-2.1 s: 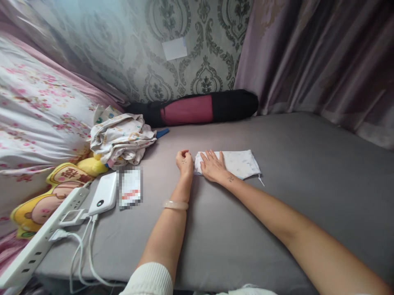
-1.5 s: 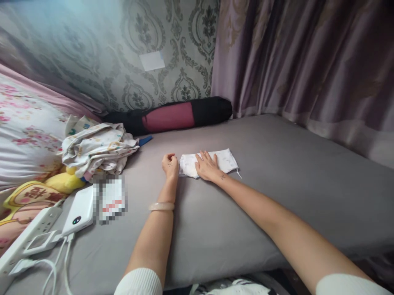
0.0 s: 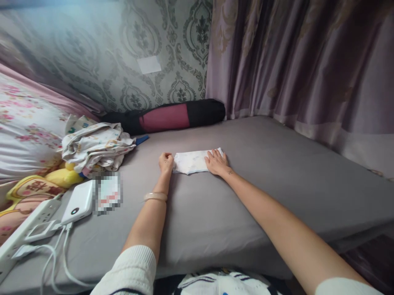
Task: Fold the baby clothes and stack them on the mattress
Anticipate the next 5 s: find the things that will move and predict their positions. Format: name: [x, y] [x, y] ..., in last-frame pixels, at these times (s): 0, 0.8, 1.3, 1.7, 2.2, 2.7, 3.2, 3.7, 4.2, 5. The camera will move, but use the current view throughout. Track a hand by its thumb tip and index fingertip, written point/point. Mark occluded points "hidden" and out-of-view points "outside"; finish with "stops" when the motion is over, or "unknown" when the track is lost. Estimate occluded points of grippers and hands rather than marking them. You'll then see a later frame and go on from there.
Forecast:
folded white baby garment with blue trim: [198, 161] [198, 161] [200, 160] [202, 158] [225, 146] [297, 128] [323, 125] [320, 120] [303, 127] [273, 125]
left hand: [170, 157]/[172, 154] [170, 157]/[173, 155] [178, 158]/[174, 163] [182, 160]/[177, 162] [200, 147]/[193, 151] [258, 140]/[254, 144] [283, 142]/[279, 145] [280, 146]/[279, 149] [241, 154]/[238, 155] [201, 177]/[205, 179]
right hand: [206, 157]/[208, 152] [212, 156]/[212, 149] [219, 154]/[225, 158] [219, 156]/[221, 157] [232, 146]/[233, 146] [291, 133]/[293, 131] [317, 133]/[313, 130] [304, 139]/[302, 137] [297, 139]/[298, 140] [268, 145]/[269, 142]

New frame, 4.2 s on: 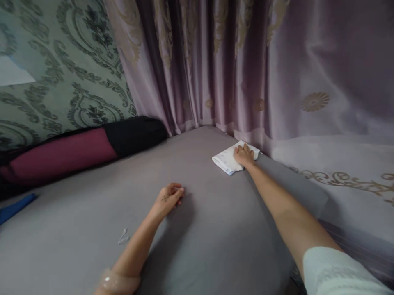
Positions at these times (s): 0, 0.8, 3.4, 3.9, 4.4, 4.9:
folded white baby garment with blue trim: [233, 159] [180, 202] stops
white lion-print baby shirt: hidden hidden outside [65, 236] [94, 222] [108, 204]
left hand: [185, 189]/[184, 188] [124, 262]/[134, 256] outside [60, 190]/[76, 194] [107, 245]/[113, 252] [115, 208]/[109, 209]
right hand: [237, 149]/[238, 148] [214, 161]/[216, 156] unknown

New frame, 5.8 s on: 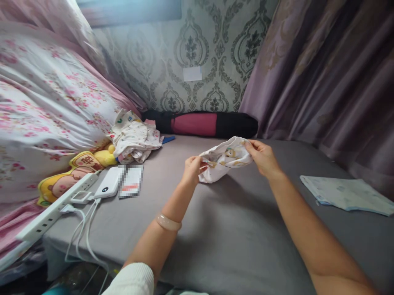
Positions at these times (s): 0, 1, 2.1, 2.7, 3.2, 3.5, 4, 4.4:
white lion-print baby shirt: [223, 158] [225, 137] [217, 159] [227, 161] [227, 142] [222, 139] [225, 149] [221, 175]
left hand: [204, 160]/[203, 159] [195, 111]/[195, 113] [194, 121]/[190, 124] [196, 123]/[196, 125] [197, 116]/[195, 120] [195, 113]/[193, 118] [183, 118]/[182, 122] [194, 139]/[192, 142]
right hand: [244, 141]/[241, 142] [266, 115]/[263, 117] [253, 127]/[251, 131] [259, 129]/[255, 132] [262, 119]/[259, 123] [255, 114]/[256, 115] [271, 124]/[270, 124] [248, 142]/[250, 144]

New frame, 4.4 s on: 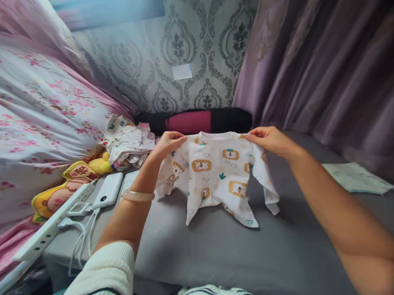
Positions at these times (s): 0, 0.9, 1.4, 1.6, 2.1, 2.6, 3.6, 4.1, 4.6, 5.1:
left hand: [188, 138]/[187, 142] [194, 145]/[195, 146] [195, 148]/[194, 149] [190, 151]/[187, 155] [175, 167]/[169, 170] [162, 160]/[161, 159] [229, 199]/[234, 189] [224, 197]/[228, 198] [250, 192]/[248, 195] [259, 205]/[250, 199]
right hand: [243, 137]/[245, 139] [233, 147]/[233, 147] [231, 148]/[231, 149] [240, 148]/[239, 153] [261, 177]/[265, 180] [268, 175]/[270, 176] [250, 186]/[251, 184] [255, 196]/[247, 198] [249, 164]/[243, 163] [247, 157]/[243, 159]

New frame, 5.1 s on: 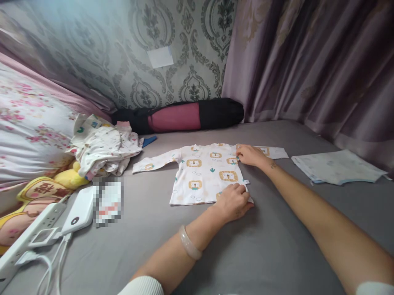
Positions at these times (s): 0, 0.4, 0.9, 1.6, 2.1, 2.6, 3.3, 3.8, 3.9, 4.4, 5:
left hand: [255, 208]/[245, 201] [253, 196]/[248, 199] [247, 202]/[252, 202] [180, 182]/[174, 180] [177, 186]/[174, 186] [209, 188]/[212, 177] [231, 188]/[225, 173] [232, 189]/[225, 173] [232, 189]/[225, 173] [204, 172]/[194, 164] [203, 170]/[191, 162]
right hand: [240, 153]/[236, 155] [222, 145]/[222, 144] [224, 149]/[222, 145] [224, 188]/[221, 177] [243, 185]/[242, 180] [225, 185]/[222, 174] [216, 144]/[213, 141] [214, 142]/[213, 142] [214, 143]/[213, 142] [195, 145]/[193, 143] [194, 144]/[192, 143]

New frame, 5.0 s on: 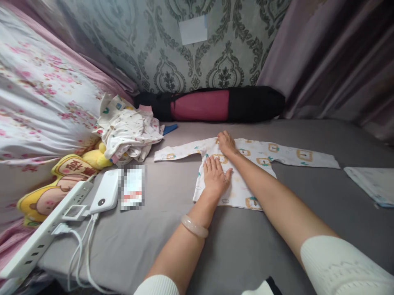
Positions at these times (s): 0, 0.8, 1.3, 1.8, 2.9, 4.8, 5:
left hand: [230, 169]/[216, 158] [224, 169]/[216, 159] [239, 177]/[230, 164] [242, 179]/[232, 166] [260, 162]/[270, 158] [230, 144]/[226, 143] [227, 142]/[223, 140]
right hand: [220, 137]/[216, 137] [233, 166]/[231, 157] [252, 161]/[246, 157] unknown

